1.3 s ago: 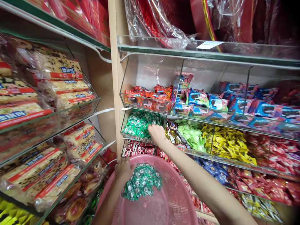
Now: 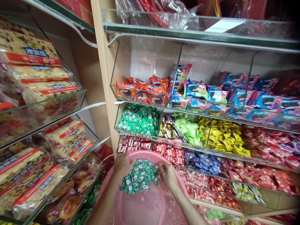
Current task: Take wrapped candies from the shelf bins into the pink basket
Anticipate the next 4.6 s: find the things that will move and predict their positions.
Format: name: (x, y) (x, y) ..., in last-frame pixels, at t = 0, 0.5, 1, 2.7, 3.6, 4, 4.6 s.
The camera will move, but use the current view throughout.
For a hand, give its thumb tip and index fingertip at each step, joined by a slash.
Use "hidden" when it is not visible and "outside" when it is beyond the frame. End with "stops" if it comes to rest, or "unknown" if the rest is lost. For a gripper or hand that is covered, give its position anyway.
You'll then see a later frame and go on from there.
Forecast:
green wrapped candy: hidden hidden hidden hidden hidden (139, 137) (155, 164)
left hand: (134, 159)/(128, 155) (134, 159)/(129, 154) (134, 159)/(129, 154) (128, 159)/(123, 154) stops
right hand: (160, 166)/(159, 168) (156, 170)/(159, 174) (159, 172)/(160, 177) (146, 129)/(145, 126) unknown

